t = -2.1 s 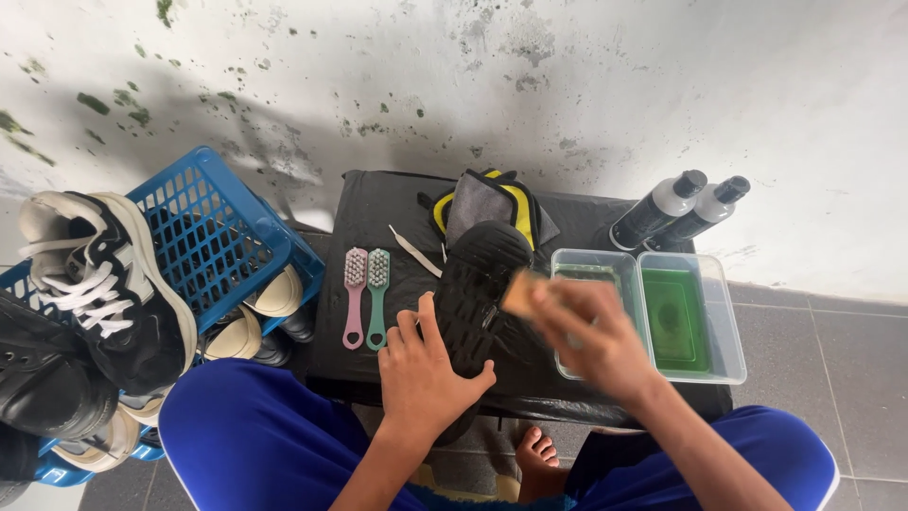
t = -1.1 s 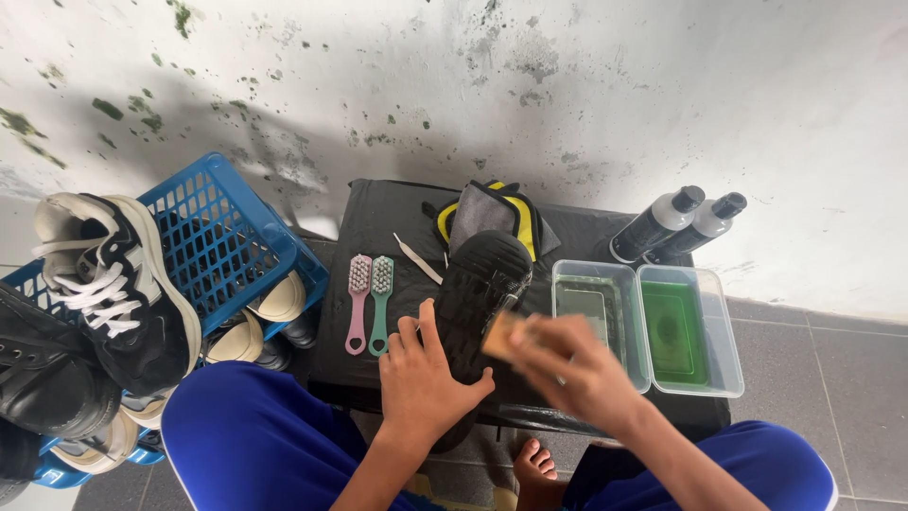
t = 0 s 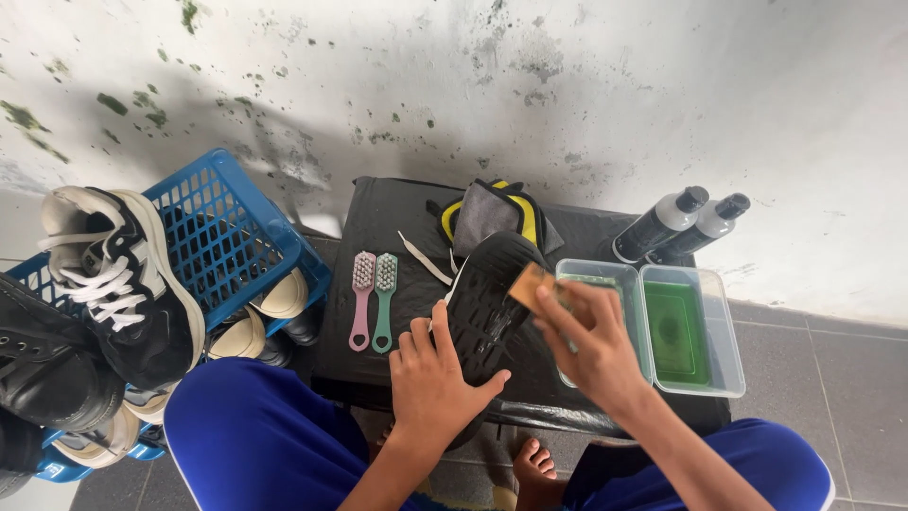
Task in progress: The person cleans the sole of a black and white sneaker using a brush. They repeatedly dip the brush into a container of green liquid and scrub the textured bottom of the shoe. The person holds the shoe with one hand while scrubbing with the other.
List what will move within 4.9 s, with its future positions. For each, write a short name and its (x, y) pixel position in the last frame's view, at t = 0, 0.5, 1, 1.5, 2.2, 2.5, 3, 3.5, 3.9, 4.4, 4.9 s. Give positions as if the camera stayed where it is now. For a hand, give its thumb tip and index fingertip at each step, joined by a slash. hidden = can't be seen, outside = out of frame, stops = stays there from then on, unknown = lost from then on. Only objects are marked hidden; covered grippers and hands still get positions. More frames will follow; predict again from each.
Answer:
wooden scrub brush: (546, 299) (531, 324) (564, 287) (551, 304) (530, 310) (544, 297) (559, 287) (556, 285) (561, 274) stops
left hand: (503, 371)/(437, 303) (499, 372)/(436, 304) (502, 372)/(436, 304) (501, 375)/(440, 307) (503, 373)/(443, 306) (503, 373)/(445, 306) (505, 371)/(445, 304) (506, 370)/(446, 305) (509, 371)/(448, 307) (516, 373)/(454, 307) (520, 375)/(456, 308)
right hand: (544, 322)/(536, 292) (529, 351)/(519, 322) (558, 309)/(555, 280) (548, 331)/(553, 298) (531, 345)/(521, 313) (546, 324)/(541, 292) (560, 316)/(555, 281) (558, 318)/(553, 282) (561, 300)/(559, 266) stops

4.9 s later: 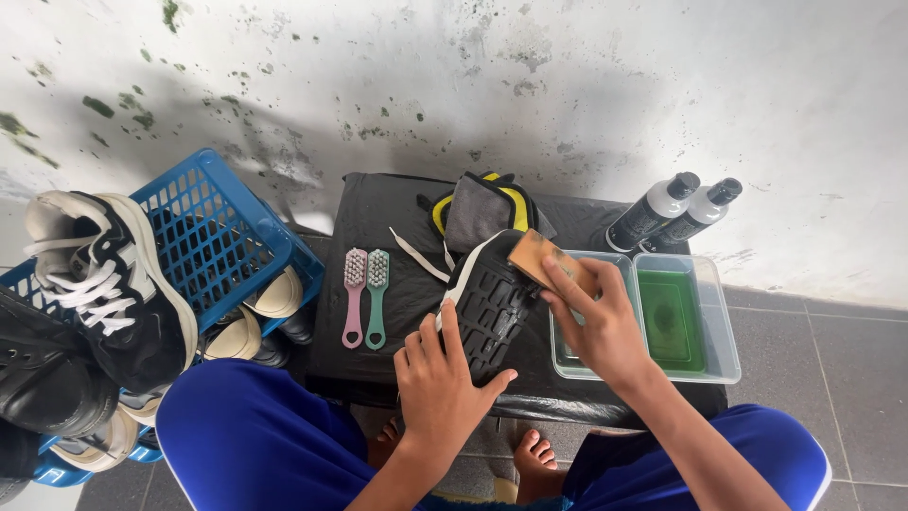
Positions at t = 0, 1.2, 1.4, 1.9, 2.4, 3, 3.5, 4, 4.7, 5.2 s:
wooden scrub brush: (549, 267) (514, 311) (535, 275) (537, 272) (557, 257) (549, 266) (557, 265) (555, 272) (532, 293) (516, 300)
left hand: (512, 367)/(445, 303) (483, 393)/(463, 300) stops
right hand: (550, 296)/(546, 261) (520, 341)/(505, 312) (539, 301)/(529, 274) (539, 300)/(532, 268) (552, 283)/(553, 248) (546, 296)/(545, 257) (552, 292)/(556, 254) (552, 302)/(555, 264) (533, 321)/(526, 287) (515, 333)/(507, 299)

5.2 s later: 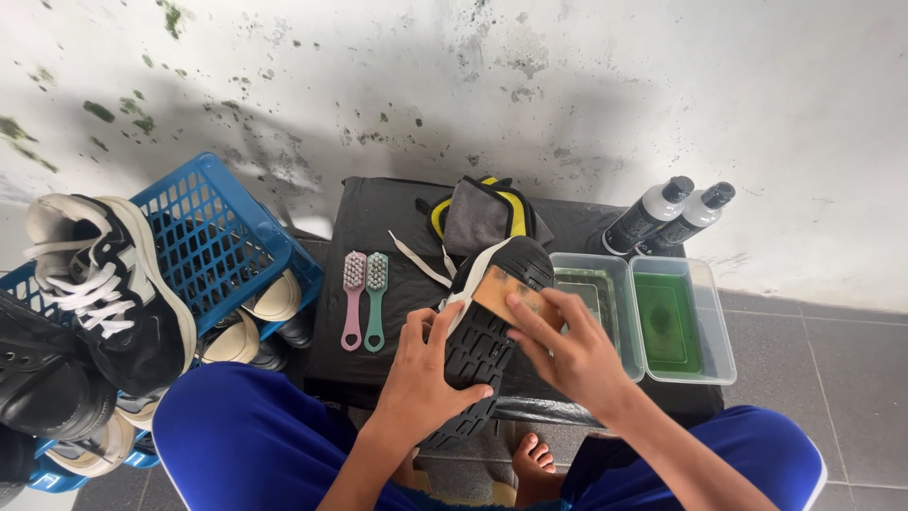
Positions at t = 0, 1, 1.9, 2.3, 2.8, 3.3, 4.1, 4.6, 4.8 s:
wooden scrub brush: (515, 301) (531, 282) (536, 283) (504, 334) (520, 302) (549, 274) (532, 286) (550, 272) (594, 256)
right hand: (514, 334)/(506, 300) (535, 309)/(525, 280) (541, 307)/(532, 280) (516, 355)/(495, 334) (527, 328)/(516, 297) (548, 302)/(547, 268) (537, 314)/(533, 283) (549, 300)/(555, 254) (590, 287)/(621, 232)

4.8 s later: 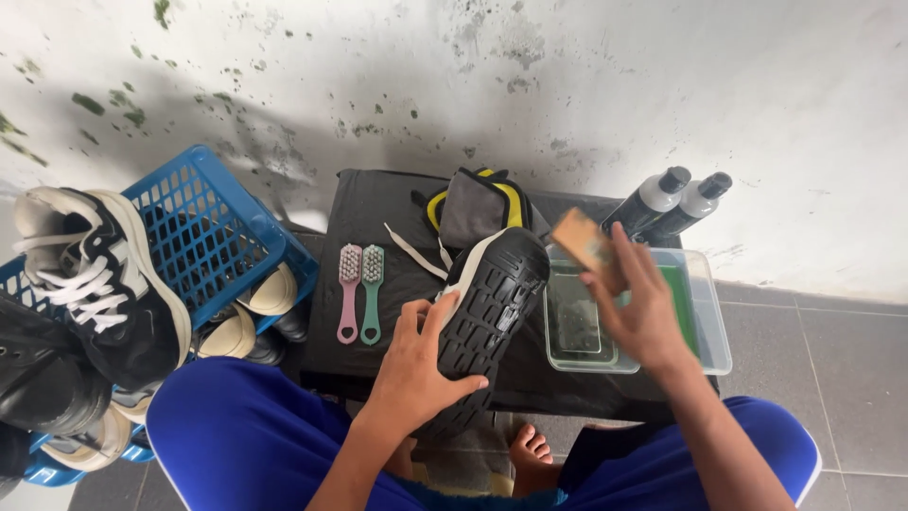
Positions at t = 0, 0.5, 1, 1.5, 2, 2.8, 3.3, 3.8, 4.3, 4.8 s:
wooden scrub brush: (587, 247) (678, 275) (671, 286) (669, 287) (588, 269) (515, 288) (498, 302) (531, 265) (551, 246) (524, 277)
right hand: (584, 278)/(615, 223) (675, 285)/(699, 276) (668, 297)/(696, 283) (665, 297)/(694, 282) (588, 295)/(607, 253) (517, 316)/(527, 265) (500, 332)/(510, 276) (535, 292)/(550, 236) (547, 276)/(571, 231) (527, 309)/(540, 259)

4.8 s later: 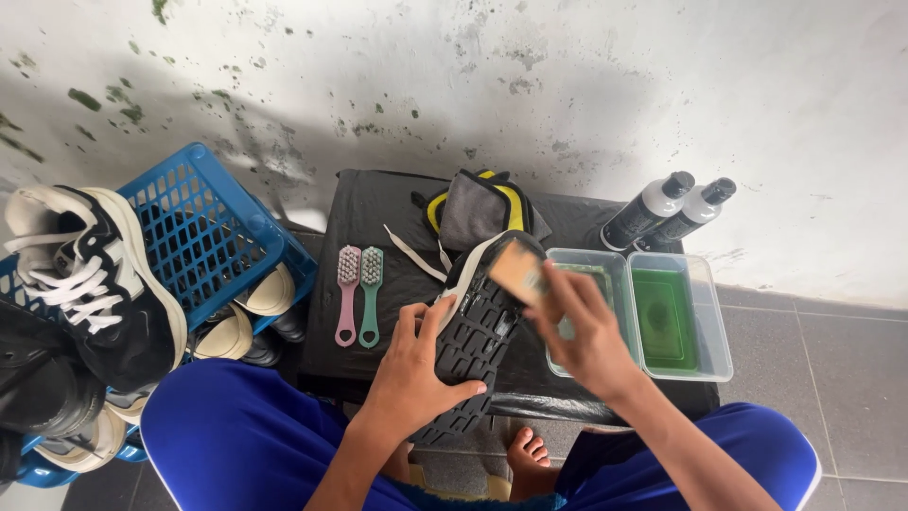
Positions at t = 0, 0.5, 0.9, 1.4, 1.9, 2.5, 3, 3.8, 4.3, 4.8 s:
wooden scrub brush: (526, 278) (503, 307) (489, 326) (501, 309) (527, 273) (489, 327) (491, 321) (488, 331) (510, 299) (536, 282)
right hand: (529, 311)/(543, 260) (514, 334)/(517, 285) (502, 354)/(501, 304) (514, 334)/(516, 286) (531, 305)/(545, 255) (500, 358)/(503, 305) (503, 346)/(503, 301) (499, 358)/(498, 310) (519, 326)/(522, 278) (539, 314)/(552, 261)

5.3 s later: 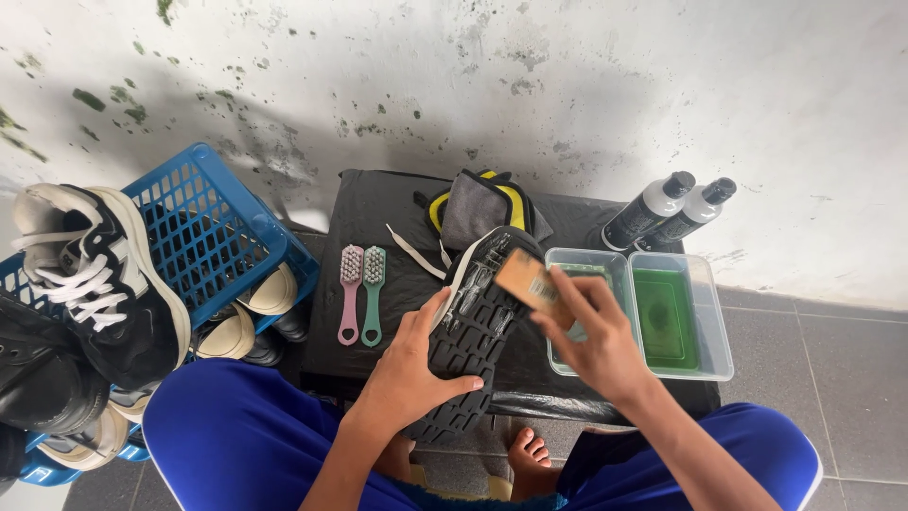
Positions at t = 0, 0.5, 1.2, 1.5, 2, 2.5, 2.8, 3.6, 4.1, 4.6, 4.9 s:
wooden scrub brush: (536, 287) (511, 311) (512, 299) (528, 282) (497, 325) (512, 309) (506, 318) (508, 313) (514, 292) (547, 252) (521, 275)
left hand: (473, 390)/(445, 288) (473, 387)/(445, 289) (472, 387)/(444, 288) (472, 388)/(444, 287) (474, 390)/(444, 289) (473, 388)/(442, 289) (467, 347)/(438, 290) (436, 309)/(446, 289) (441, 313)/(448, 292) stops
right hand: (536, 319)/(549, 266) (518, 341)/(523, 295) (518, 330)/(523, 283) (531, 315)/(542, 265) (505, 358)/(511, 309) (516, 334)/(520, 290) (513, 349)/(518, 298) (511, 336)/(516, 289) (515, 318)/(527, 273) (543, 276)/(563, 237) (518, 301)/(534, 256)

